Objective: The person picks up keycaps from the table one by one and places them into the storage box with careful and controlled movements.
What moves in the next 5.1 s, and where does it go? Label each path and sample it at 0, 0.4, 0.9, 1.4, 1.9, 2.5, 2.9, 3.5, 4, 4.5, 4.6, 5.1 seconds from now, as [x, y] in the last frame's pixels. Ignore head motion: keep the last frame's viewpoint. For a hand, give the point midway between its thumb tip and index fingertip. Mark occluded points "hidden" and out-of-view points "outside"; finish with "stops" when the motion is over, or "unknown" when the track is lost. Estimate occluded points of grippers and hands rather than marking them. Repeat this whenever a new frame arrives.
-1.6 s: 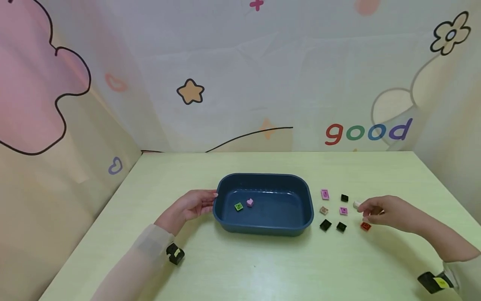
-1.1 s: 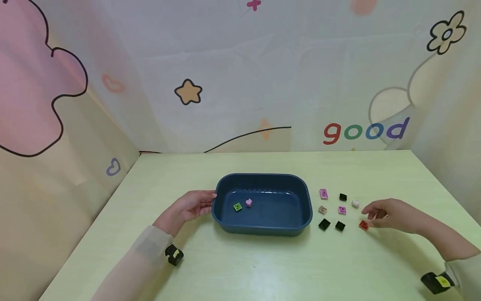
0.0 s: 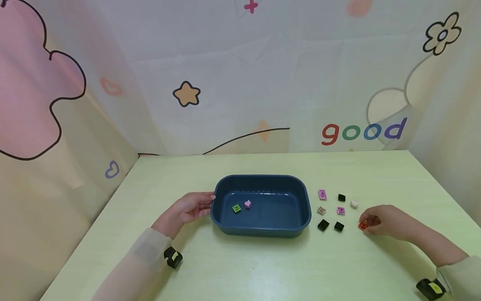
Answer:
red keycap: [363, 225] [364, 222] [366, 205] [359, 187] [343, 170] [317, 161] [302, 156] [279, 151] [257, 158] [244, 171] [242, 173] [237, 181]
right hand: [357, 222] [359, 220] [361, 205] [352, 187] [336, 172] [313, 164] [300, 159] [279, 153] [259, 160] [247, 171] [245, 173] [239, 180]

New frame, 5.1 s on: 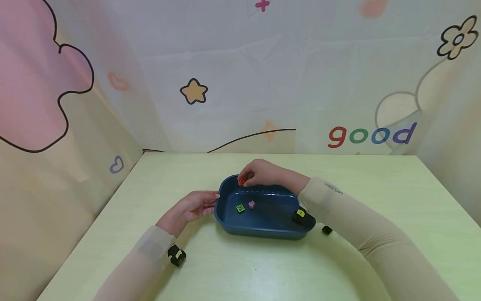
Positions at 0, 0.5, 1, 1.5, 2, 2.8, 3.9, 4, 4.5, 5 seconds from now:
red keycap: [241, 181] [240, 188] [239, 194] [238, 198] stops
right hand: [244, 180] [242, 186] [241, 192] [241, 195] [240, 196] [241, 197] [251, 176] [253, 174] [269, 168] [295, 165]

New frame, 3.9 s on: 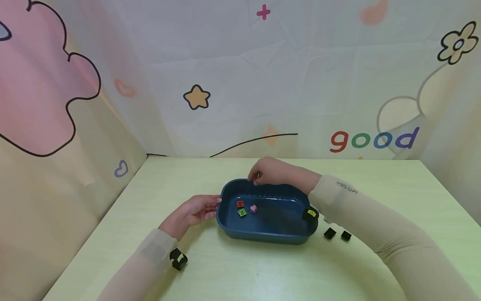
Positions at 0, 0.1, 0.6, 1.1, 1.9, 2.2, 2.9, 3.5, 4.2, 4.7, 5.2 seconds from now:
white keycap: [362, 214] [362, 214] [362, 214] [362, 214] [362, 214] [362, 214] [362, 214] [363, 213] [364, 212] [370, 203] [370, 186]
right hand: [253, 180] [255, 178] [271, 172] [297, 170] [337, 185] [349, 193] [359, 205] [359, 210] [360, 210] [364, 201] [364, 185]

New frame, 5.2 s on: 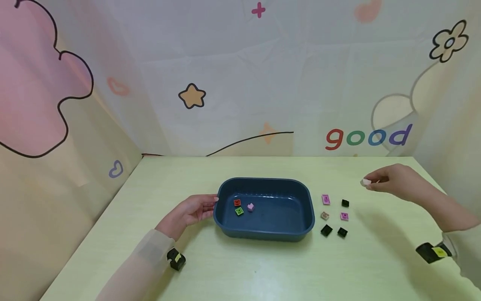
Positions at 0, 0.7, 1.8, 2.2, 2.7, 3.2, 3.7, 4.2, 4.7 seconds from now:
white keycap: [365, 182] [351, 157] [297, 143] [278, 151] [252, 174] [240, 191] [237, 205] [233, 216] [231, 222]
right hand: [359, 182] [345, 161] [295, 146] [277, 153] [254, 174] [243, 189] [240, 202] [235, 212] [234, 218]

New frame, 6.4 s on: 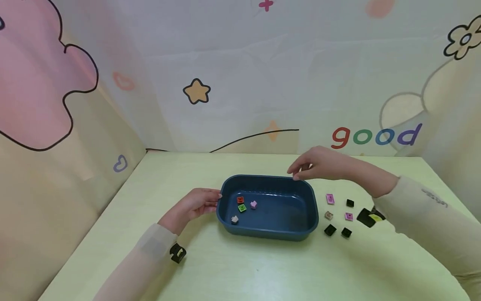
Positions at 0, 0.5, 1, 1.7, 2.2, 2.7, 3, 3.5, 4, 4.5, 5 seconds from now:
black keycap: [350, 203] [350, 203] [350, 203] [350, 203] [350, 203] [350, 202] [350, 203] [350, 202] [353, 200] [362, 192] [361, 179]
right hand: [290, 176] [342, 183] [356, 192] [351, 198] [348, 198] [346, 200] [346, 200] [346, 200] [348, 197] [357, 190] [356, 180]

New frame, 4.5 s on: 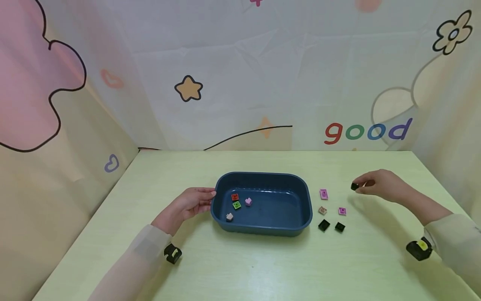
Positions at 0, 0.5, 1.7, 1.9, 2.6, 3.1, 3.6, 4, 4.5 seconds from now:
black keycap: [354, 186] [353, 174] [313, 161] [305, 159] [280, 158] [262, 168] [254, 173] [251, 181] [248, 187]
right hand: [350, 185] [349, 175] [311, 162] [303, 161] [281, 160] [263, 167] [255, 173] [251, 180] [248, 185]

